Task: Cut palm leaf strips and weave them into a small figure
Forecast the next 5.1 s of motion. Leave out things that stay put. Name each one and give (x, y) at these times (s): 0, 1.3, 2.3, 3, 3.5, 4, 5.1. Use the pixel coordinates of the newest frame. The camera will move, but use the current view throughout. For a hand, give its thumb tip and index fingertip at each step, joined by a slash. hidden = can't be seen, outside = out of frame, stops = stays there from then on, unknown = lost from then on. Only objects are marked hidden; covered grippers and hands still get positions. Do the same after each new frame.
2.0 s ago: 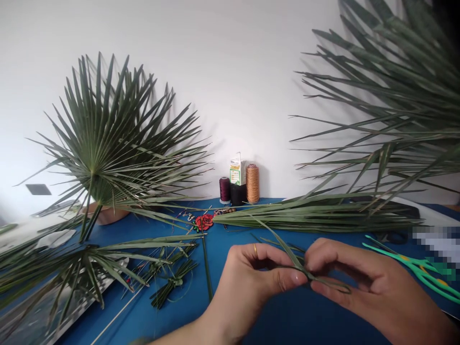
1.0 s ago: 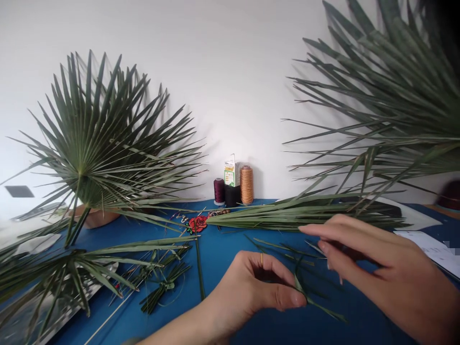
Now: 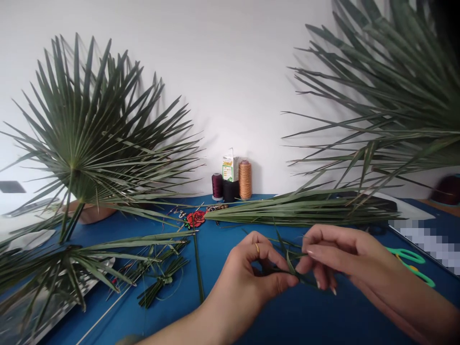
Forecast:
woven green palm leaf figure: (295, 271) (281, 248) (275, 245) (286, 258) (279, 249) (278, 249) (308, 295)
left hand: (305, 279)/(288, 276) (284, 249)/(269, 251) (274, 242)/(263, 247) (298, 271)/(289, 243) (293, 264)/(275, 245) (287, 256)/(269, 235) (319, 312)/(291, 264)

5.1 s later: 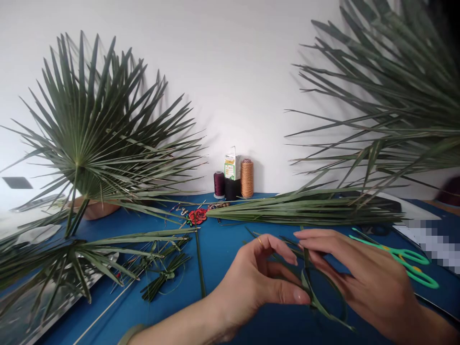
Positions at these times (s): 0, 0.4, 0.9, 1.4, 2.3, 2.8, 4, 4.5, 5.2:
woven green palm leaf figure: (310, 292) (315, 296) (323, 321) (315, 303) (302, 278) (291, 261) (299, 284) (295, 272) (293, 272)
left hand: (321, 309)/(294, 262) (329, 311)/(305, 290) (330, 317)/(311, 295) outside (306, 280)/(300, 271) (300, 269)/(283, 255) (300, 278)/(294, 280) (305, 275)/(295, 278) (304, 282)/(294, 280)
right hand: (312, 251)/(302, 249) (314, 250)/(305, 251) (305, 261)/(294, 258) (298, 237)/(289, 239) (297, 251)/(284, 254) (307, 249)/(290, 243) (306, 257)/(292, 244) (302, 249)/(293, 247) (303, 253)/(289, 256)

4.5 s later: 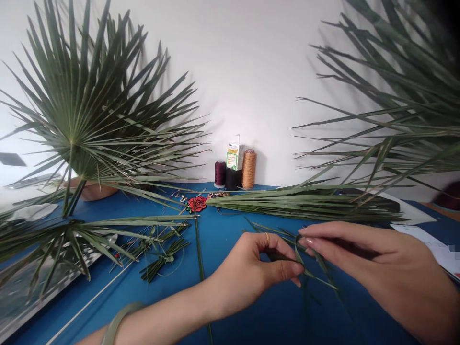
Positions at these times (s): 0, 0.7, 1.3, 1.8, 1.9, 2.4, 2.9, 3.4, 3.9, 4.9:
woven green palm leaf figure: (301, 264) (299, 263) (295, 260) (301, 266) (300, 264) (293, 245) (288, 241) (296, 251) (295, 251) (304, 270)
left hand: (313, 267)/(300, 269) (310, 274)/(299, 271) (306, 268)/(288, 262) (308, 272)/(292, 262) (306, 268)/(291, 259) (294, 243)/(281, 246) (287, 237)/(276, 243) (313, 260)/(300, 252) (318, 269)/(296, 254) (317, 284)/(308, 269)
right hand: (309, 242)/(301, 238) (311, 245)/(296, 247) (323, 233)/(309, 222) (316, 246)/(306, 249) (314, 246)/(305, 249) (310, 238)/(306, 236) (313, 251)/(305, 234) (313, 247)/(301, 236) (311, 245)/(304, 235) (310, 259)/(303, 250)

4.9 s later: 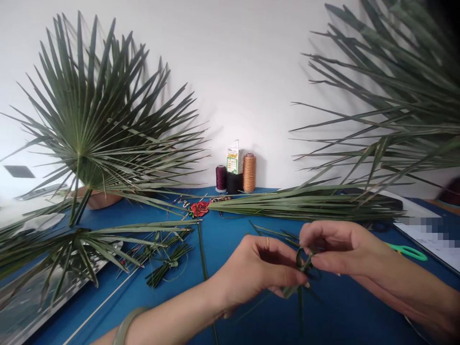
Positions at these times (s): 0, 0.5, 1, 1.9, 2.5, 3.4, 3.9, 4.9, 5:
woven green palm leaf figure: (302, 269) (300, 271) (284, 257) (280, 238) (269, 224) (280, 237) (279, 241) (301, 260) (300, 259)
left hand: (315, 282)/(306, 269) (311, 279)/(303, 269) (293, 254)/(288, 253) (292, 244)/(278, 236) (275, 227)/(263, 217) (294, 245)/(280, 229) (290, 242)/(273, 230) (320, 276)/(309, 256) (319, 276)/(308, 256)
right hand: (307, 258)/(301, 250) (311, 247)/(302, 242) (298, 249)/(291, 245) (305, 252)/(310, 261) (285, 262)/(302, 283) (287, 256)/(285, 266) (288, 258)/(289, 268) (305, 240)/(302, 258) (305, 240)/(303, 260)

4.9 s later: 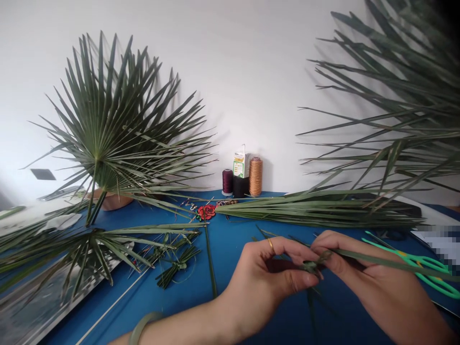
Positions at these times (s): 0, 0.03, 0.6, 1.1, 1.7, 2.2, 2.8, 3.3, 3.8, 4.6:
woven green palm leaf figure: (311, 266) (311, 266) (316, 271) (327, 312) (332, 316) (318, 271) (299, 252) (299, 251) (296, 250) (302, 258)
left hand: (331, 284)/(320, 262) (331, 283)/(318, 262) (327, 286)/(303, 260) (321, 304)/(353, 309) (341, 324)/(351, 332) (329, 284)/(322, 276) (319, 269)/(302, 254) (317, 269)/(302, 241) (314, 261)/(299, 248) (330, 280)/(312, 255)
right hand: (315, 246)/(312, 264) (315, 246)/(313, 266) (308, 278)/(303, 256) (358, 333)/(329, 295) (345, 317)/(317, 290) (317, 278)/(311, 263) (310, 253)/(308, 265) (311, 250)/(311, 265) (310, 257)/(312, 270) (312, 259)/(316, 275)

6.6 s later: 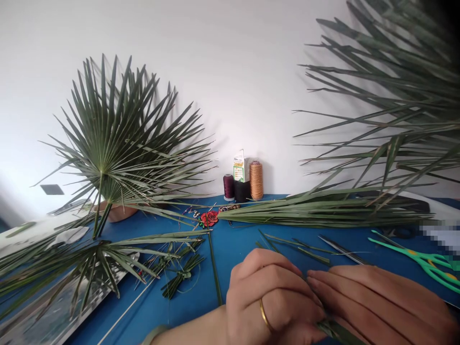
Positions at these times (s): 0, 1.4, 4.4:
woven green palm leaf figure: (328, 327) (299, 253) (317, 277)
left hand: (347, 331)/(349, 322) (302, 250)/(296, 250) (321, 287)/(311, 288)
right hand: (319, 308)/(306, 291) (308, 259)/(298, 256) unknown

